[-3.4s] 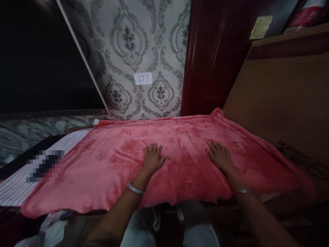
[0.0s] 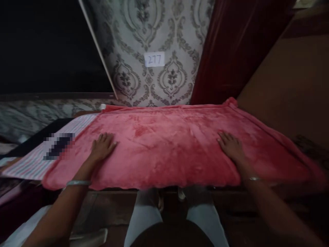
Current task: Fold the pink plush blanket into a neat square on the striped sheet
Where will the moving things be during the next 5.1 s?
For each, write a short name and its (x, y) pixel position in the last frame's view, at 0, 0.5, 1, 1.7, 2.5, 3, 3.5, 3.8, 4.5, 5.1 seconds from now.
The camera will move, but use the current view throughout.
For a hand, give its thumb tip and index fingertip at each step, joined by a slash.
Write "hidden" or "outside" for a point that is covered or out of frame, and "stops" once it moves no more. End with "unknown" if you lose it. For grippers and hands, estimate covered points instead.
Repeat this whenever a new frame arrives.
pink plush blanket: (172, 144) (172, 144) (172, 144) (153, 139) (156, 136) (157, 136) (158, 136) (160, 136) (169, 132) (171, 132)
left hand: (115, 143)/(112, 137) (136, 159)/(135, 147) (158, 177)/(169, 166) (183, 178)/(188, 168) (179, 173)/(187, 166) (182, 169)/(187, 164) (179, 174)/(186, 171) (190, 185)/(191, 186) (202, 155)/(202, 145) (201, 155)/(201, 145)
right hand: (219, 140)/(219, 134) (219, 144)/(218, 137) (206, 184)/(198, 165) (203, 178)/(198, 165) (203, 173)/(195, 166) (202, 169)/(198, 168) (213, 176)/(203, 165) (215, 185)/(205, 174) (313, 166)/(326, 162) outside

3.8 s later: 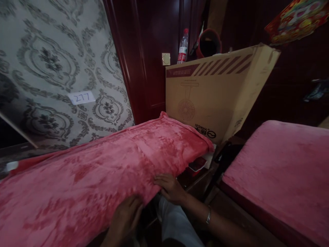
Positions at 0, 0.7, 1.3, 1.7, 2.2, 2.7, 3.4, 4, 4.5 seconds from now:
pink plush blanket: (111, 170) (120, 162) (120, 162) (122, 163) (116, 167) (131, 171) stops
left hand: (139, 205)/(143, 204) (151, 169)/(149, 159) (150, 169)/(149, 160) (149, 170)/(149, 160) (148, 171)/(151, 164) (121, 176)/(119, 166) (119, 180)/(118, 170) (115, 179)/(106, 175) (111, 181)/(104, 177)
right hand: (161, 189)/(151, 185) (206, 142)/(209, 137) (212, 141)/(211, 137) (209, 141)/(209, 139) (192, 139)/(192, 133) (155, 162)/(153, 153) stops

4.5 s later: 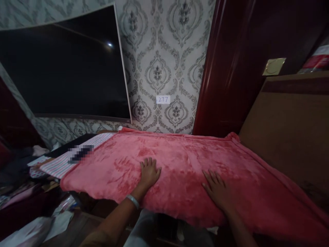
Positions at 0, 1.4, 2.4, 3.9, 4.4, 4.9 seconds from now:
left hand: (160, 167)/(155, 160) (186, 144)/(186, 140) (143, 138)/(141, 136) (133, 134)/(129, 131) (188, 143)/(185, 137) (188, 144)/(190, 140)
right hand: (205, 183)/(205, 171) (191, 142)/(193, 138) (192, 146)/(193, 142) (194, 146)/(194, 142) (192, 143)/(193, 139) (200, 137)/(202, 134)

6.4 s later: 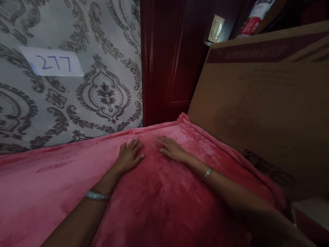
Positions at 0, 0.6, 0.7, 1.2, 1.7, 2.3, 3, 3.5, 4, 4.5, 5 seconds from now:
left hand: (143, 154)/(143, 143) (144, 156)/(145, 145) (143, 156)/(145, 145) (143, 189)/(142, 169) outside outside outside unknown
right hand: (157, 152)/(155, 142) (163, 165)/(159, 151) (162, 177)/(156, 160) (165, 218)/(158, 188) outside/(147, 234) outside/(103, 235) outside/(109, 231) outside/(112, 228) outside/(112, 228) outside/(114, 227) (117, 214)/(113, 192)

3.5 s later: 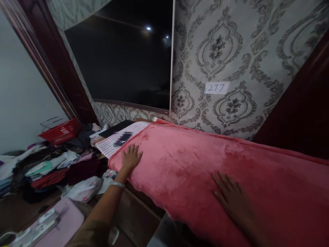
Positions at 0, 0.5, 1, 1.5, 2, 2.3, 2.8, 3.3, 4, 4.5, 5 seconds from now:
pink plush blanket: (203, 172) (203, 172) (203, 172) (203, 172) (203, 172) (203, 172) (203, 172) (203, 172) (203, 172) (201, 178) (213, 181)
left hand: (141, 152)/(138, 146) (123, 159)/(120, 155) (146, 159)/(145, 151) (163, 144)/(162, 139) (157, 141)/(152, 136) (157, 133)/(151, 128) (171, 135)/(167, 131) (169, 135)/(165, 131) (148, 137)/(146, 135) (143, 130)/(141, 128) unknown
right hand: (216, 191)/(213, 176) (215, 190)/(213, 176) (217, 193)/(214, 177) (216, 173)/(215, 161) (212, 171)/(211, 161) (209, 169)/(208, 160) (210, 169)/(208, 159) (208, 167)/(208, 158) (208, 165)/(207, 157) (207, 162)/(207, 154) (208, 163)/(208, 155)

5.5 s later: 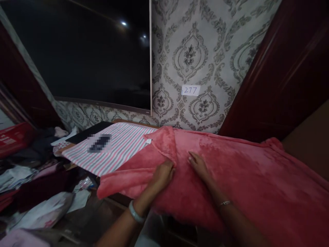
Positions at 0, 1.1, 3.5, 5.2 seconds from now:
pink plush blanket: (200, 175) (200, 178) (200, 159) (203, 165)
left hand: (172, 169)/(174, 171) (134, 115)/(131, 118) (131, 108)/(133, 104) (136, 141)/(135, 143)
right hand: (187, 157)/(186, 152) (205, 155)/(201, 152) (315, 115)/(307, 113) (199, 156)/(194, 152)

